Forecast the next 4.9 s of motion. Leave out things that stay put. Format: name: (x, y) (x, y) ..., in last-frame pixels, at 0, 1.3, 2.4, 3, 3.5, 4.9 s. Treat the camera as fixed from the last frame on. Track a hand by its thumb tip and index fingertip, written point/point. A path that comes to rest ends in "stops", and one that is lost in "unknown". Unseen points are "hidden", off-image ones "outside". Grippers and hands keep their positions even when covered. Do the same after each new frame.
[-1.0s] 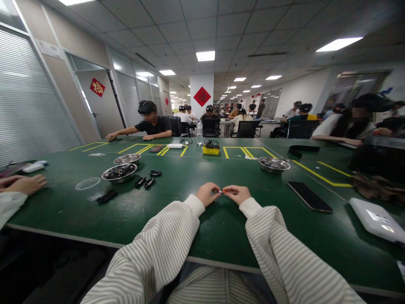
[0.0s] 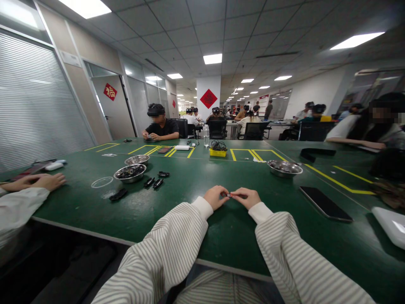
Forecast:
small orange cap: (232, 195) hidden (190, 178) (190, 178) hidden hidden
left hand: (229, 199)/(228, 196) (189, 181)/(191, 179) (184, 184)/(182, 182) (187, 184)/(186, 184) (199, 186)/(196, 181) (225, 202)/(225, 201)

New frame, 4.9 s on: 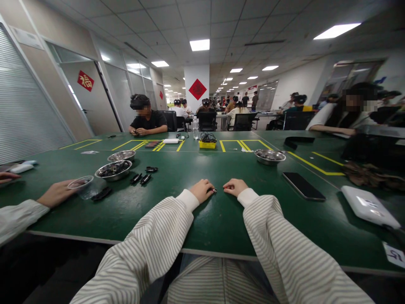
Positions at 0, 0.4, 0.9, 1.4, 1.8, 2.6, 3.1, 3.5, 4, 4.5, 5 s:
small orange cap: hidden (225, 184) (222, 183) (222, 182) (221, 183) hidden hidden hidden (182, 170) (203, 178) (224, 186)
small dark USB drive: (213, 190) (213, 186) (214, 183) (215, 182) (214, 183) hidden hidden hidden hidden (173, 177) (173, 177)
left hand: (214, 192)/(215, 191) (216, 189)/(216, 188) (217, 186)/(216, 185) (217, 186)/(218, 184) (218, 187)/(218, 184) (208, 181)/(210, 178) (183, 171)/(182, 171) (182, 172)/(182, 172) (179, 177)/(174, 174) (197, 179)/(193, 173) (220, 195)/(221, 179)
right hand: (224, 191)/(223, 188) (221, 190)/(221, 185) (221, 186)/(218, 182) (222, 185)/(220, 181) (222, 186)/(220, 182) (221, 188)/(217, 183) (222, 189)/(218, 185) (223, 189)/(218, 185) (223, 189)/(218, 186) (222, 189)/(218, 187) (224, 190)/(220, 183)

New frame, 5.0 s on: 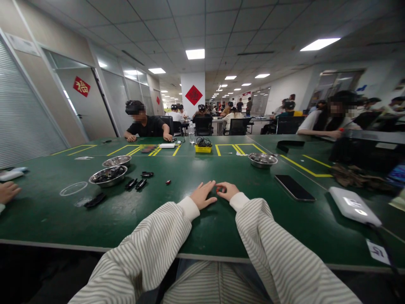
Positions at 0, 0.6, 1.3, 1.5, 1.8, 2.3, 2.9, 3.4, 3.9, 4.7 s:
small orange cap: (220, 189) (218, 190) (217, 190) (216, 190) (217, 189) hidden hidden (178, 177) hidden hidden
small dark USB drive: (168, 182) (184, 184) (208, 189) (208, 188) (209, 189) hidden hidden hidden hidden (167, 184)
left hand: (215, 199)/(216, 183) (185, 184)/(188, 181) (211, 193)/(214, 189) (211, 192)/(214, 188) (212, 192)/(214, 187) (210, 190)/(213, 187) (178, 178)/(179, 177) (174, 180)/(173, 174) (188, 182)/(181, 174) (211, 197)/(211, 182)

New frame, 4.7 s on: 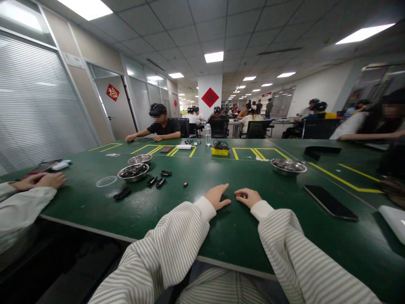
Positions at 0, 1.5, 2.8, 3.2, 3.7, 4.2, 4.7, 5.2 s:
small orange cap: hidden (232, 194) hidden (191, 178) hidden hidden hidden hidden
small dark USB drive: (185, 184) (225, 193) hidden hidden hidden (184, 179) (195, 183) (209, 189)
left hand: (229, 202)/(229, 186) (228, 197)/(230, 192) (190, 178)/(191, 178) (184, 179)/(185, 173) (193, 181)/(195, 179) (234, 209)/(234, 195) (191, 180)/(190, 174) (207, 188)/(207, 187)

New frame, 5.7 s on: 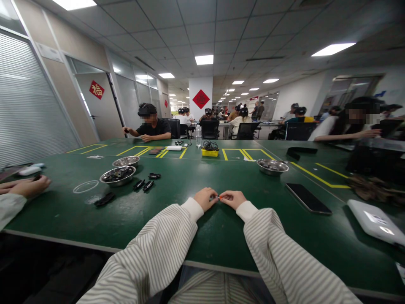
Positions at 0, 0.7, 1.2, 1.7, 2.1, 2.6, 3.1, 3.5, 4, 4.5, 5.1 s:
small orange cap: (221, 198) (222, 196) (207, 189) (192, 183) (181, 178) hidden hidden hidden hidden hidden (222, 194)
small dark USB drive: (214, 197) (215, 195) hidden hidden hidden hidden (170, 185) (183, 188) (201, 192) (207, 195) (212, 194)
left hand: (217, 200)/(217, 198) (218, 199)/(219, 195) (214, 194)/(217, 191) (181, 179)/(182, 178) (172, 184)/(172, 180) (190, 184)/(184, 180) (226, 210)/(229, 200) (173, 184)/(172, 183) (203, 195)/(203, 193) (211, 199)/(210, 197) (216, 197)/(217, 194)

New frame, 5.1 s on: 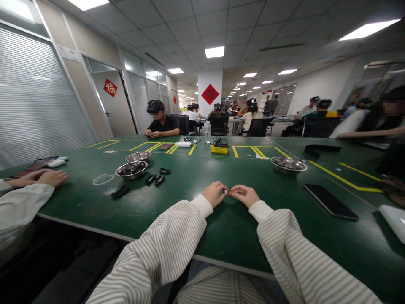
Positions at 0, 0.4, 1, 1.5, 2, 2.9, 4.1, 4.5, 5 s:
small dark USB drive: (223, 191) (225, 191) (225, 192) hidden hidden (182, 178) (222, 193) (226, 191) (225, 193)
left hand: (227, 194)/(227, 191) (228, 195)/(229, 192) (229, 195)/(229, 192) (213, 184)/(215, 181) (189, 176)/(190, 176) (209, 187)/(208, 182) (220, 196)/(224, 191) (225, 195)/(229, 192) (228, 196)/(230, 194)

